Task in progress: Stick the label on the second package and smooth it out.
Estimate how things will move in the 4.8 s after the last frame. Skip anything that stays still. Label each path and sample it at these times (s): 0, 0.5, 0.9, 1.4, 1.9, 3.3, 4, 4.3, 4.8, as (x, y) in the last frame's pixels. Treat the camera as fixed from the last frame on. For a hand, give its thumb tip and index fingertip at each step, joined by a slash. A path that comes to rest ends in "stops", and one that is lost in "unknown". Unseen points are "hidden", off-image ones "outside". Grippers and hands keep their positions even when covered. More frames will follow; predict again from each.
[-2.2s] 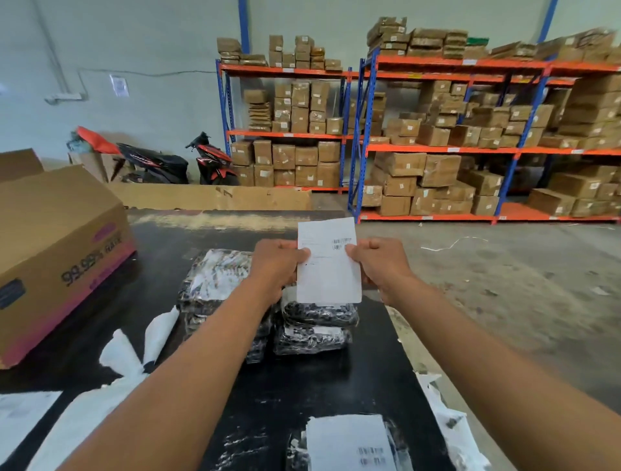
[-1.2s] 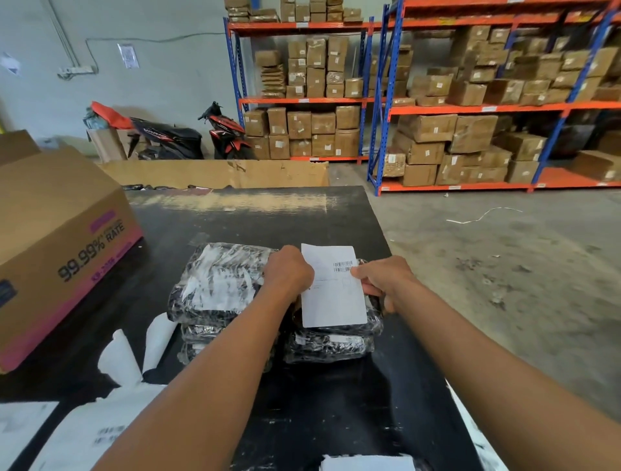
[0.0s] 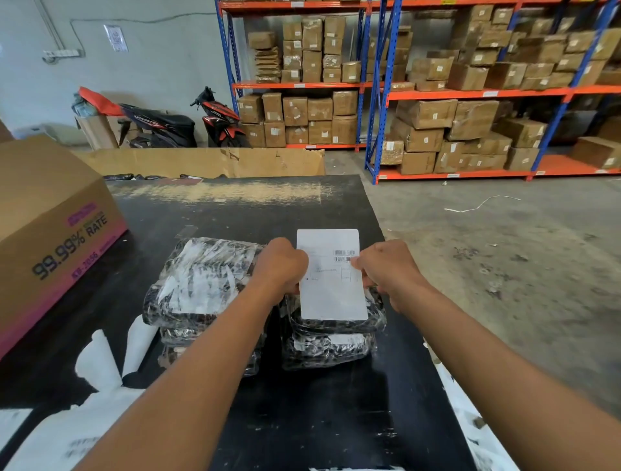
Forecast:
left hand: (295, 260)/(300, 264) (302, 256)/(294, 268) (300, 263)/(296, 268) (298, 269)/(278, 242) (295, 251)/(283, 229) (300, 280)/(302, 274) (326, 290)/(319, 267) stops
right hand: (360, 265)/(359, 263) (354, 261)/(356, 271) (351, 264)/(355, 266) (350, 268)/(362, 263) (348, 246)/(357, 247) (347, 286)/(357, 274) (364, 278)/(378, 301) (345, 310)/(338, 281) (371, 324)/(367, 300)

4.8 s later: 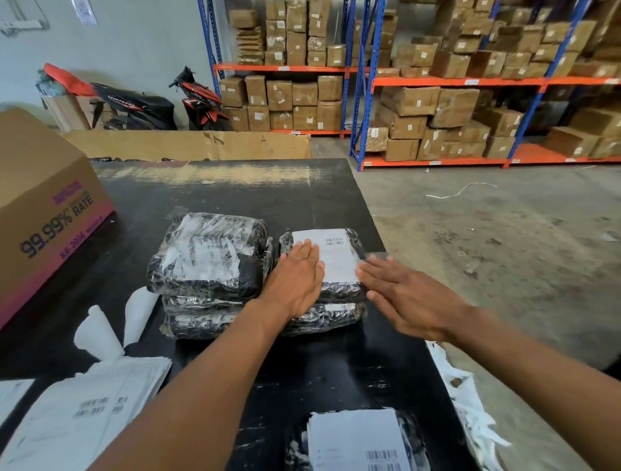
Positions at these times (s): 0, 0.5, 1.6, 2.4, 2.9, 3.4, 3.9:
left hand: (319, 262)/(314, 242) (318, 255)/(315, 239) (316, 257)/(311, 236) (317, 253)/(312, 234) (316, 257)/(311, 237) (323, 264)/(313, 238) (321, 295)/(314, 261)
right hand: (364, 287)/(359, 269) (350, 257)/(337, 240) (348, 242)/(331, 234) (368, 226)/(357, 222) (351, 240)/(349, 226) (344, 265)/(336, 243) (344, 266)/(335, 244)

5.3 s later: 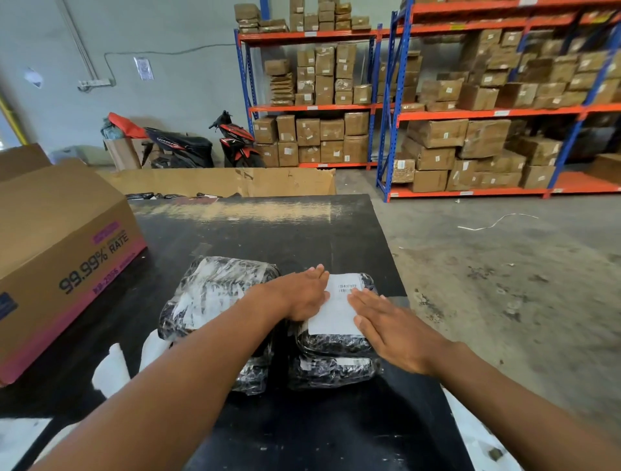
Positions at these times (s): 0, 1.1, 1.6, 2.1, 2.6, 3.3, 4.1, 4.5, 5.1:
white shipping label: (336, 304) (336, 304) (336, 304) (337, 305) (337, 306) (356, 287) (372, 464) outside outside
black plastic-wrapped package: (335, 315) (335, 315) (338, 315) (337, 315) (337, 316) (354, 297) outside outside outside
left hand: (327, 291)/(326, 267) (309, 289)/(307, 288) (312, 324)/(292, 309) (324, 304)/(285, 287) (323, 310)/(293, 287) (337, 287)/(299, 253) (334, 460)/(285, 376) outside outside
right hand: (357, 316)/(349, 290) (355, 316)/(346, 290) (349, 297)/(367, 298) (351, 299)/(355, 290) (357, 304)/(366, 281) (374, 284)/(388, 255) (402, 456)/(415, 392) outside outside

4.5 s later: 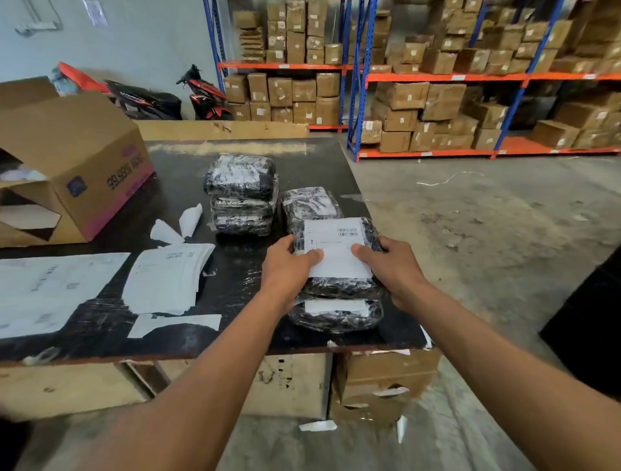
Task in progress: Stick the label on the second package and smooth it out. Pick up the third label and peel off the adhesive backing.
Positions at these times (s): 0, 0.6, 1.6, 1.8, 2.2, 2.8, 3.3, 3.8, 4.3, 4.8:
white shipping label: (167, 276) (167, 276) (167, 276) (179, 278) (188, 281) (202, 223) (262, 171) (332, 140) (334, 148) (335, 143)
left hand: (321, 252)/(295, 236) (321, 267)/(306, 255) (140, 260)/(139, 247) (140, 263)/(145, 252) (152, 274)/(155, 276) (162, 222)/(169, 215) (227, 174)/(226, 166) (297, 182)/(304, 185) (305, 184)/(312, 190) (311, 175)/(318, 180)
right hand: (347, 244)/(353, 241) (350, 257)/(352, 256) (179, 257)/(186, 246) (173, 264)/(181, 251) (181, 270)/(188, 269) (182, 214)/(196, 228) (251, 177)/(254, 177) (317, 160)/(320, 151) (323, 163)/(327, 156) (327, 159)/(330, 151)

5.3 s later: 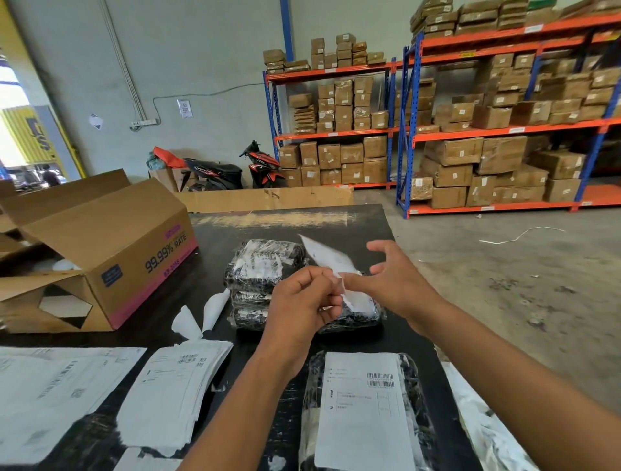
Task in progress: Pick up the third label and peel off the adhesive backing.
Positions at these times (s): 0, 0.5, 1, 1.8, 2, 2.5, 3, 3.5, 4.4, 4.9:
white shipping label: (336, 267) (305, 264) (310, 268) (317, 261) (318, 262) (331, 255) (349, 252) (202, 230) (198, 232) (254, 211)
white label backing paper: hidden hidden hidden (287, 238) (284, 237) (273, 269) (214, 261) (174, 293) (193, 315) (193, 315)
left hand: (336, 280)/(343, 284) (336, 274)/(346, 279) (325, 283)/(334, 286) (306, 272)/(306, 269) (316, 267)/(313, 267) (250, 264)/(253, 264) (190, 288)/(188, 286) (161, 296)/(157, 296) (190, 225)/(199, 238) (252, 207)/(252, 189)
right hand: (336, 276)/(363, 246) (338, 264)/(334, 280) (347, 262)/(339, 280) (357, 258)/(351, 278) (361, 253)/(352, 269) (396, 239)/(391, 262) (379, 236)/(368, 249) (233, 205)/(222, 215) (212, 212)/(209, 225) (263, 254)/(263, 249)

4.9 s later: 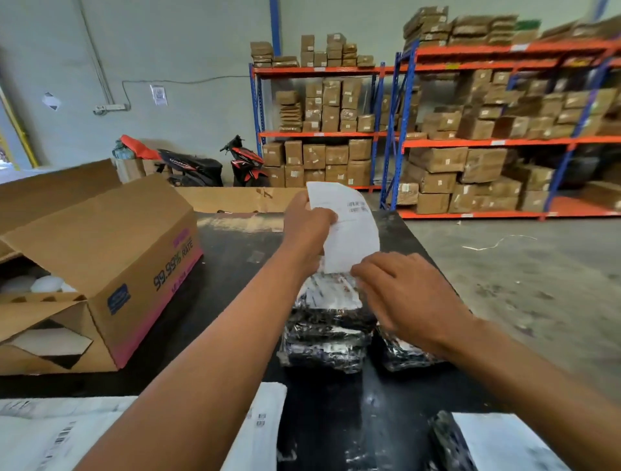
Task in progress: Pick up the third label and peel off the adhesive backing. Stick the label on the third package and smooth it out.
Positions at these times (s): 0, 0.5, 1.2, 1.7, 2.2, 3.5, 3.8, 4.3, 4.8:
white shipping label: (345, 227) (439, 261) (428, 301) (420, 303) (436, 309) (430, 312) (432, 314) stops
left hand: (333, 220)/(327, 197) (428, 255)/(425, 232) (397, 303)/(408, 304) (389, 305)/(399, 306) (403, 305)/(403, 312) (402, 308)/(402, 304) (404, 309)/(402, 303) (422, 326)/(407, 308) (410, 331)/(403, 319)
right hand: (363, 284)/(356, 276) (467, 242)/(461, 245) (440, 292)/(438, 286) (429, 297)/(431, 295) (446, 303)/(451, 302) (441, 307)/(450, 302) (441, 309)/(448, 306) (450, 322)/(457, 310) (463, 328)/(466, 321)

